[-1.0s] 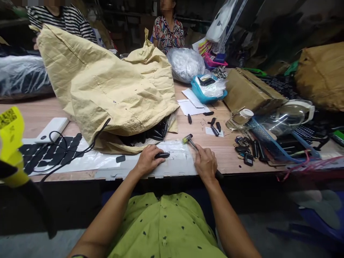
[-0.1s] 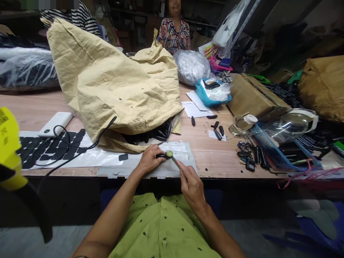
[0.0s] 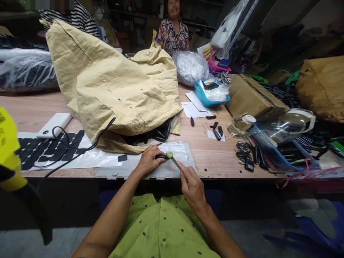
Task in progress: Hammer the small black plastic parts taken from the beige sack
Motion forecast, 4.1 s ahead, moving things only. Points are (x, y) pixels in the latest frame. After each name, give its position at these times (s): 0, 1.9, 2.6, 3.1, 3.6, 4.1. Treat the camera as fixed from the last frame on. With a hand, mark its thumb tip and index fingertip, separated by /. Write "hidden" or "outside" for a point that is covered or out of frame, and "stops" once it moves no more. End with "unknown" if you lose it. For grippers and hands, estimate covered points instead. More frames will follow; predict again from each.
small mallet with yellow tip: (178, 166) (198, 151) (198, 151) (198, 150) (195, 159) (173, 167)
left hand: (163, 158)/(165, 156) (160, 189)/(163, 185) (148, 141)/(145, 140) (160, 160)/(162, 158) stops
right hand: (181, 172)/(175, 162) (201, 156)/(197, 149) (201, 155)/(197, 148) (201, 155)/(197, 149) (195, 164)/(192, 154) (178, 173)/(171, 161)

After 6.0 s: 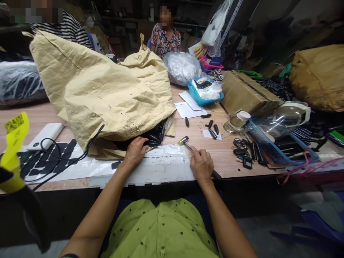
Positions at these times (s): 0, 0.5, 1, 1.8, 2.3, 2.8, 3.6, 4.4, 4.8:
small mallet with yellow tip: (192, 150) (193, 151) (177, 161) (180, 160) (193, 149) stops
small black plastic part: hidden (161, 155) (161, 157) (161, 157) (166, 168) hidden hidden hidden hidden
small black plastic part: hidden hidden hidden hidden hidden hidden (154, 139) (159, 159) (160, 159)
left hand: (147, 145)/(150, 141) (156, 156)/(157, 155) (159, 159)/(159, 156) (159, 159)/(159, 157) (164, 171)/(165, 169) (159, 190)/(163, 186) (148, 138)/(153, 135) (156, 160)/(156, 159) (156, 160)/(157, 159)
right hand: (194, 155)/(189, 147) (195, 154)/(190, 147) (181, 165)/(175, 156) (184, 164)/(178, 156) (195, 150)/(191, 144) stops

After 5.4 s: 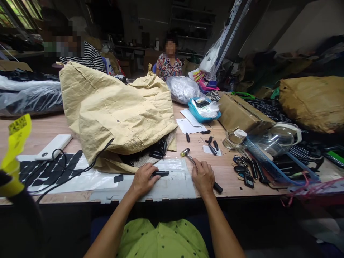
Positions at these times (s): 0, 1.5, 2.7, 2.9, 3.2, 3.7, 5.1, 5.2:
small mallet with yellow tip: (193, 163) (194, 162) (176, 179) (175, 181) (191, 162) stops
left hand: (158, 174)/(158, 173) (158, 174)/(158, 173) (159, 175)/(160, 173) (159, 176)/(159, 173) (161, 175)/(159, 173) (158, 179)/(160, 180) (163, 224)/(166, 217) (166, 227)/(171, 219)
right hand: (196, 166)/(192, 159) (196, 166)/(192, 159) (178, 186)/(171, 175) (180, 186)/(173, 177) (193, 165)/(189, 160) stops

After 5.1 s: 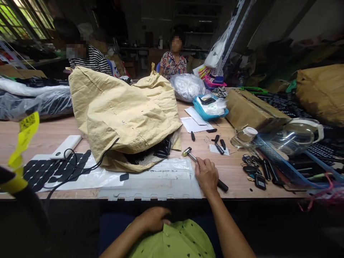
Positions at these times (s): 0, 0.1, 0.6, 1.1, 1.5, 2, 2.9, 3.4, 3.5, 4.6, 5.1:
small mallet with yellow tip: (196, 161) (195, 161) (195, 160) (191, 163) (172, 176) (183, 172) (194, 163) stops
small black plastic part: hidden hidden (160, 155) (163, 169) (162, 169) (163, 170) (161, 167) (162, 168) (161, 168) hidden hidden
left hand: (169, 222)/(171, 215) (171, 225)/(176, 218) (157, 158)/(160, 155) (161, 171)/(163, 168) (162, 171)/(164, 169) (162, 172)/(163, 169) (159, 167)/(161, 169) (159, 168)/(161, 170) (160, 168)/(161, 171) (170, 208)/(172, 203) (166, 208)/(166, 201)
right hand: (198, 163)/(195, 158) (198, 163)/(195, 158) (197, 162)/(194, 158) (193, 167)/(188, 161) (178, 182)/(170, 172) (187, 177)/(180, 168) (196, 165)/(192, 160) stops

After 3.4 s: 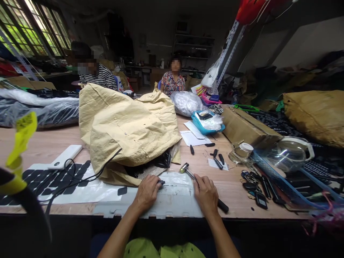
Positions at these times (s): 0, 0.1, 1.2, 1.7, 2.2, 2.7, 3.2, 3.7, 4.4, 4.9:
small mallet with yellow tip: (193, 178) (193, 178) (194, 177) (194, 178) (193, 177) (193, 177) (194, 177) (190, 182) (177, 188) (195, 177)
left hand: (158, 182)/(160, 185) (159, 182)/(160, 185) (168, 230)/(170, 224) (164, 230)/(163, 221) unknown
right hand: (196, 180)/(192, 175) (196, 180)/(192, 175) (196, 180)/(193, 175) (196, 180)/(193, 175) (196, 180)/(193, 174) (196, 179)/(192, 174) (195, 179)/(193, 175) (191, 186)/(187, 181) (179, 195)/(172, 184) (196, 178)/(193, 173)

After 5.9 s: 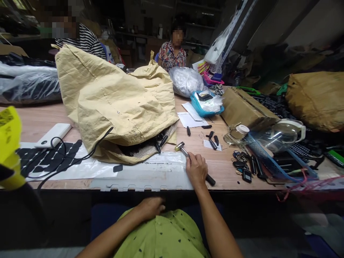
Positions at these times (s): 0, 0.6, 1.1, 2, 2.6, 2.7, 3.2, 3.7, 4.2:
small mallet with yellow tip: (188, 156) (187, 156) (187, 156) (172, 166) (186, 157) (185, 158) stops
small black plastic part: hidden (157, 146) (156, 160) (157, 161) (157, 160) (159, 162) hidden hidden hidden
right hand: (189, 158)/(187, 153) (189, 157)/(186, 153) (189, 158)/(186, 153) (174, 171)/(168, 162) (188, 159)/(184, 153) (187, 159)/(183, 154) stops

